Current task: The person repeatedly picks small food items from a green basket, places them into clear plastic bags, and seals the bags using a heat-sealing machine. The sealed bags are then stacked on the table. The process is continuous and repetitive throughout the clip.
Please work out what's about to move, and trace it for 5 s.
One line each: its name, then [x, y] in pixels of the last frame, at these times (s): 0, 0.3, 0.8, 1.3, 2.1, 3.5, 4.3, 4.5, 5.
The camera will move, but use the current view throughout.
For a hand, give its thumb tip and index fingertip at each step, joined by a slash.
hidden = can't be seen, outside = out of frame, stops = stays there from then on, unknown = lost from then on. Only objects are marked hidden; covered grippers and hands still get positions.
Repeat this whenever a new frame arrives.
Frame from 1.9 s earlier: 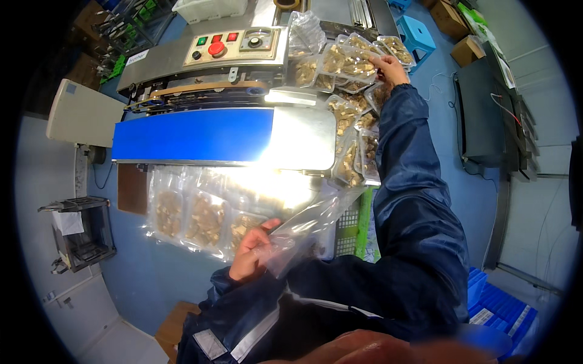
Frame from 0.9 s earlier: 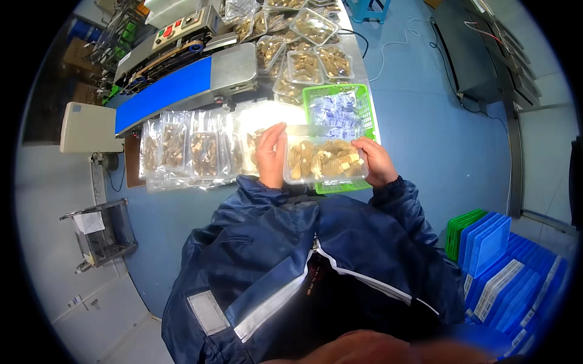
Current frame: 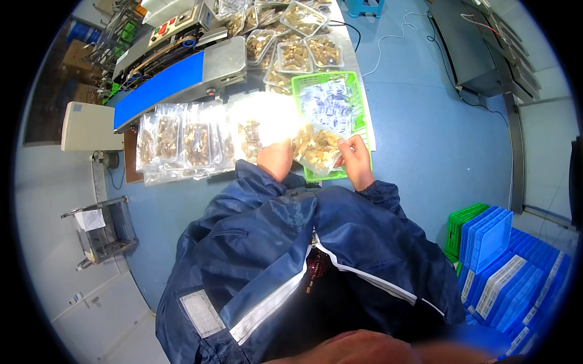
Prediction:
clear tray of dried food slices: [319, 148] [329, 142] [332, 134] [315, 112] [229, 119] [237, 151] [274, 166] [256, 154] [251, 146]
clear plastic bag: [299, 132] [316, 129] [326, 123] [318, 111] [235, 111] [243, 143] [272, 159] [256, 144] [250, 134]
left hand: [290, 151]/[287, 144] [299, 141]/[301, 137] [314, 139]/[314, 138] [331, 155]/[333, 155] [210, 127]/[214, 119] [220, 152]/[227, 145] [259, 182]/[267, 162] [250, 172]/[251, 162] [248, 160]/[250, 156]
right hand: [341, 141]/[345, 148] [350, 145]/[352, 147] [348, 147]/[351, 148] [332, 144]/[332, 137] [320, 155]/[325, 153] [342, 113]/[345, 114] [281, 145]/[274, 143] [281, 101]/[281, 101] [277, 110]/[281, 104]

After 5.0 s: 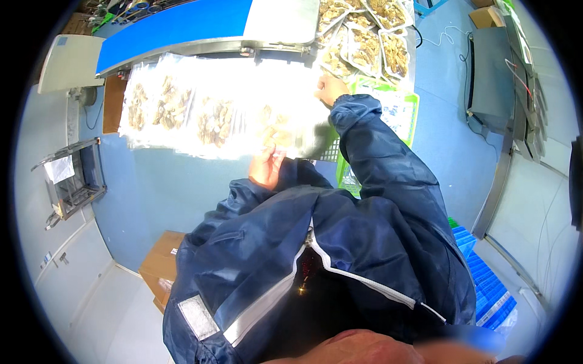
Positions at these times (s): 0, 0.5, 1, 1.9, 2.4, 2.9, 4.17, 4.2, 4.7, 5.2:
clear tray of dried food slices: [274, 127] [287, 122] [279, 111] stops
clear tray of dried food slices: [387, 12] [387, 12] [387, 12] [387, 12] [387, 12] [384, 3] [359, 160] [357, 159] [341, 155] [351, 114]
clear plastic bag: hidden [323, 98] [337, 122] [358, 136] [320, 104] [304, 103] [338, 127] [337, 126] [332, 124] [351, 111]
left hand: [270, 145]/[273, 141] [267, 140]/[273, 142] [335, 138]/[337, 131] [335, 149]/[332, 142] [275, 120]/[270, 104] [271, 118]/[269, 116] [321, 155]/[324, 138] [319, 154]/[320, 138] [314, 149]/[312, 144] [356, 173]/[357, 172]
right hand: [315, 93]/[321, 87] [337, 80]/[334, 73] [344, 164]/[351, 161] [371, 160]/[375, 165] [406, 37]/[402, 39] [402, 16]/[400, 22] [383, 166]/[378, 169] [382, 166]/[377, 169] [363, 162]/[358, 166] [362, 155]/[359, 144]

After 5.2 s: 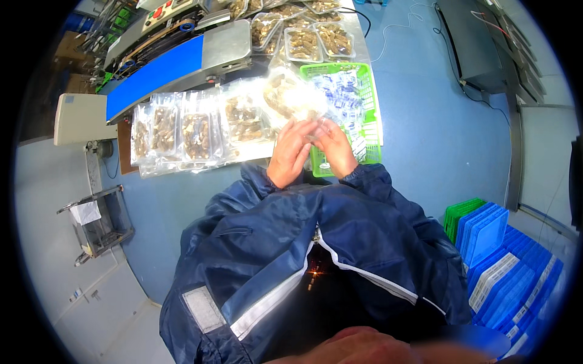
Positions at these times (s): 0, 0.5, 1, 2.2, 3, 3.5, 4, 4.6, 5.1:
clear tray of dried food slices: [290, 96] [287, 118] [237, 123] [219, 158] [75, 135] [116, 70] [196, 33] [198, 35] [176, 44]
clear plastic bag: [291, 95] [332, 121] [255, 108] [193, 171] [49, 143] [89, 65] [183, 24] [189, 28] [170, 38]
left hand: [310, 146]/[310, 145] [251, 99]/[251, 86] [216, 124]/[219, 118] [196, 149]/[220, 129] [126, 112]/[137, 97] [149, 67]/[165, 64] [207, 33]/[215, 33] [208, 34]/[213, 35] [188, 41]/[195, 40]
right hand: [319, 131]/[316, 124] [342, 109]/[333, 100] [339, 152]/[337, 145] [265, 106]/[257, 86] [148, 107]/[152, 93] [202, 44]/[195, 51] [255, 24]/[252, 28] [251, 23]/[249, 27] [227, 30]/[225, 35]

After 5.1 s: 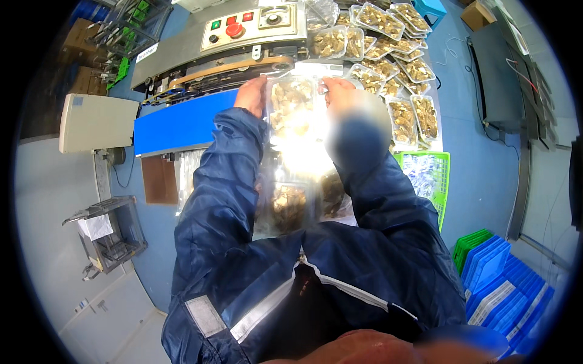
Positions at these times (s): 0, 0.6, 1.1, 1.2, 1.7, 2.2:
clear tray of dried food slices: [294, 109] [243, 120] [187, 140] stops
clear plastic bag: [295, 105] [243, 118] [187, 139] stops
bagged tray of dried food slices: [289, 206] [289, 206] [250, 199] [251, 201] [293, 153] [325, 107]
left hand: [263, 74]/[272, 76] [220, 81]/[223, 80] [228, 178]/[220, 166] [230, 178]/[229, 170] [254, 109]/[265, 115] [295, 70]/[301, 73]
right hand: [324, 79]/[321, 86] [293, 78]/[289, 85] [277, 173]/[281, 168] [278, 175]/[280, 172] [338, 115]/[332, 119] [357, 80]/[356, 85]

